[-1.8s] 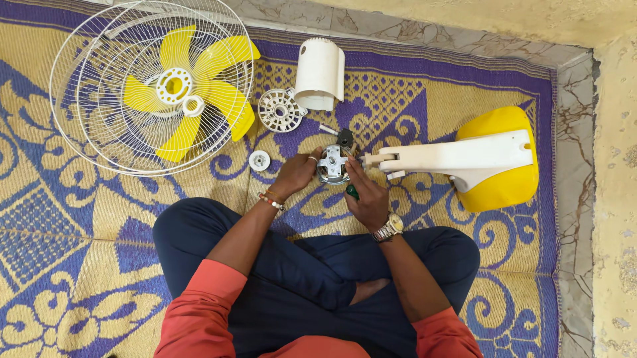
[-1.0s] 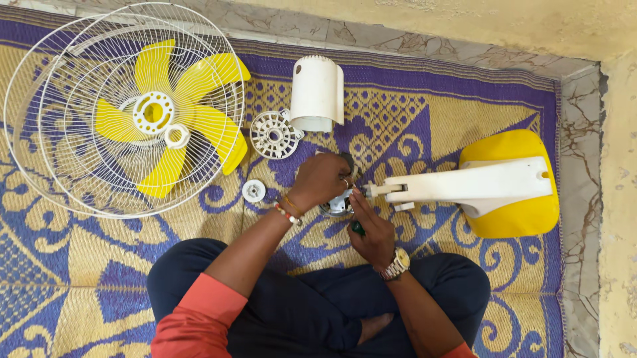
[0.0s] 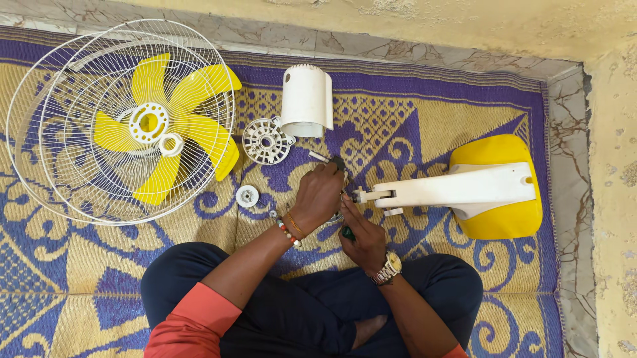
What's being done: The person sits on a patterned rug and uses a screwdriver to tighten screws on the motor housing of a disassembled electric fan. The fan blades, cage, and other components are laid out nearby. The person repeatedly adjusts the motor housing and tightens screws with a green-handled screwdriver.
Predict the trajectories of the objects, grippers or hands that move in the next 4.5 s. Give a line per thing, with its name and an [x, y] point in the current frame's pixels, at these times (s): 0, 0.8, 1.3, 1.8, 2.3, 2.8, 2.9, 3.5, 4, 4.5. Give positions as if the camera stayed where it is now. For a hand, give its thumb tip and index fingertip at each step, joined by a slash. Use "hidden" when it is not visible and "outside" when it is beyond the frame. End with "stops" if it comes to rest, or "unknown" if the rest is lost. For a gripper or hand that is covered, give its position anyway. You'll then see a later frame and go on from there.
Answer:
green-handled screwdriver: [347, 233] [348, 234] [393, 226] [384, 230] [382, 229] stops
left hand: [333, 191]/[335, 186] [340, 185]/[338, 183] [341, 185]/[338, 183] [338, 186]/[337, 184] [346, 186]/[340, 184] [334, 194]/[338, 188] [338, 191]/[338, 187] [344, 190]/[339, 184] [336, 192]/[339, 188] [334, 193]/[338, 187]
right hand: [345, 228]/[342, 204] [345, 225]/[341, 204] [380, 214]/[372, 205] [372, 218]/[368, 205] [369, 216]/[366, 206] stops

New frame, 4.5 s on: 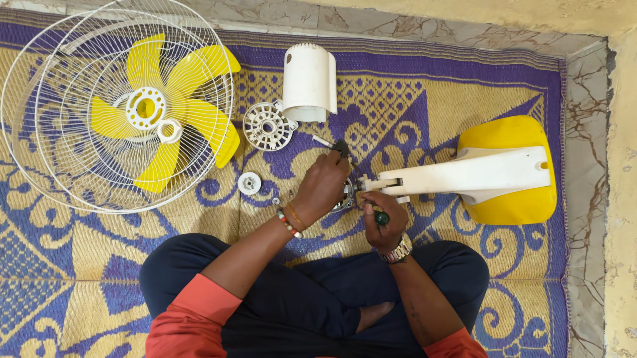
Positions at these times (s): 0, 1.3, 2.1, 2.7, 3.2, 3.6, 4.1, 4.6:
green-handled screwdriver: [381, 217] [379, 217] [379, 217] [379, 217] [378, 218] [365, 222] [355, 219] [355, 220]
left hand: [337, 179]/[341, 173] [337, 185]/[344, 173] [351, 174]/[343, 172] [338, 182]/[341, 179] [340, 178]/[342, 174] [347, 174]/[341, 173] [345, 179]/[343, 175] [339, 187]/[342, 178]
right hand: [369, 204]/[366, 195] [367, 204]/[366, 198] [367, 203]/[365, 197] [366, 203]/[365, 198] [367, 204]/[364, 198] [353, 210]/[353, 197] [342, 211]/[344, 198] [343, 212]/[345, 201]

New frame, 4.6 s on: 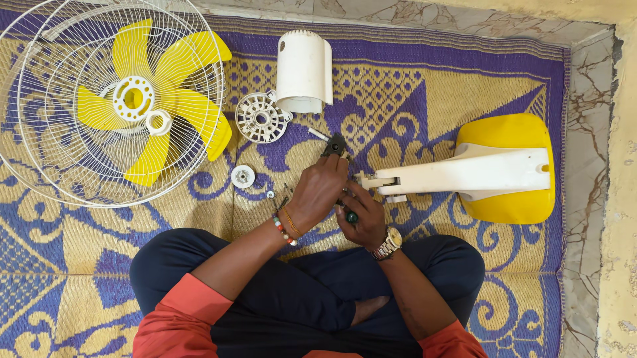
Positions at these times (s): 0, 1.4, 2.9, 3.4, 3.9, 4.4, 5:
green-handled screwdriver: [350, 216] [354, 213] [355, 211] [412, 201] [337, 201] [324, 189] [309, 189]
round metal fan motor housing: hidden [327, 187] [328, 185] [338, 166] [334, 159] [330, 163] [329, 163]
left hand: [335, 182]/[338, 173] [298, 186]/[302, 184] [308, 173]/[325, 180] [315, 157]/[331, 162] [291, 148]/[323, 156] stops
right hand: [338, 207]/[341, 196] [341, 202]/[340, 187] [341, 200]/[340, 185] [401, 183]/[398, 184] [317, 194]/[333, 183] [304, 182]/[318, 171] [288, 191]/[304, 177]

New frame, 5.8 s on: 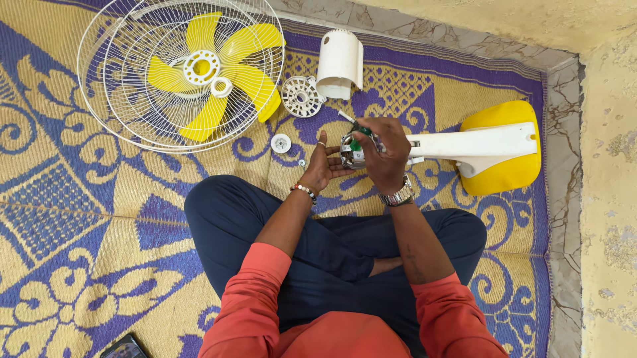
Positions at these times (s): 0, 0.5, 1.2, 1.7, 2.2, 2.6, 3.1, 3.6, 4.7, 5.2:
right hand: [354, 133]/[361, 120] [357, 131]/[358, 120] [348, 138]/[358, 125] [356, 136]/[361, 123] [363, 134]/[364, 119] [363, 136]/[365, 119] [358, 147]/[363, 126] [362, 146]/[368, 126] [340, 145]/[350, 127] [351, 138]/[354, 122]

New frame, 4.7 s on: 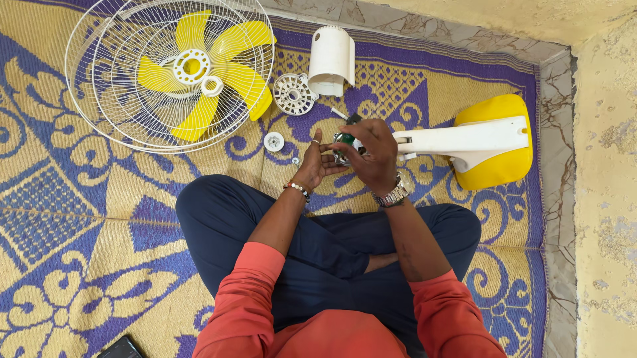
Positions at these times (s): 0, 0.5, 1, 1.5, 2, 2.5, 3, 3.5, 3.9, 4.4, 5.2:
right hand: [333, 143]/[343, 125] [344, 136]/[346, 120] [348, 135]/[347, 119] [352, 140]/[356, 124] [348, 144]/[352, 127] [347, 143]/[350, 126] [340, 146]/[347, 129] [342, 142]/[346, 124] [345, 137]/[348, 119] [342, 139]/[342, 122] [347, 137]/[345, 120]

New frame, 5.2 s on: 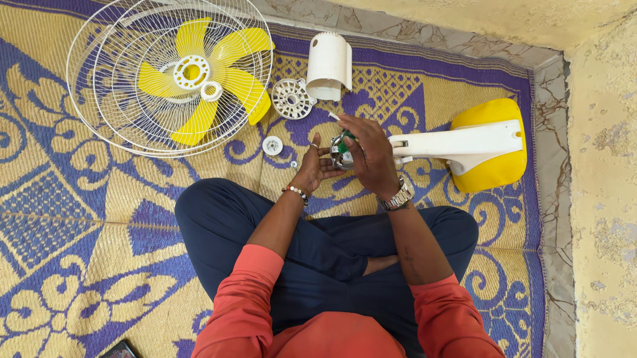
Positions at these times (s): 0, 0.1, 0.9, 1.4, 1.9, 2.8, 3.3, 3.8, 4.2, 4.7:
green-handled screwdriver: [345, 139] [343, 143] [410, 148] [374, 163] stops
left hand: [315, 134]/[335, 150] [315, 134]/[335, 150] [316, 135]/[333, 151] [321, 145]/[331, 152] [338, 169]/[335, 163] stops
right hand: [345, 140]/[342, 123] [336, 150]/[339, 132] [398, 145]/[400, 136] [364, 158]/[366, 141] stops

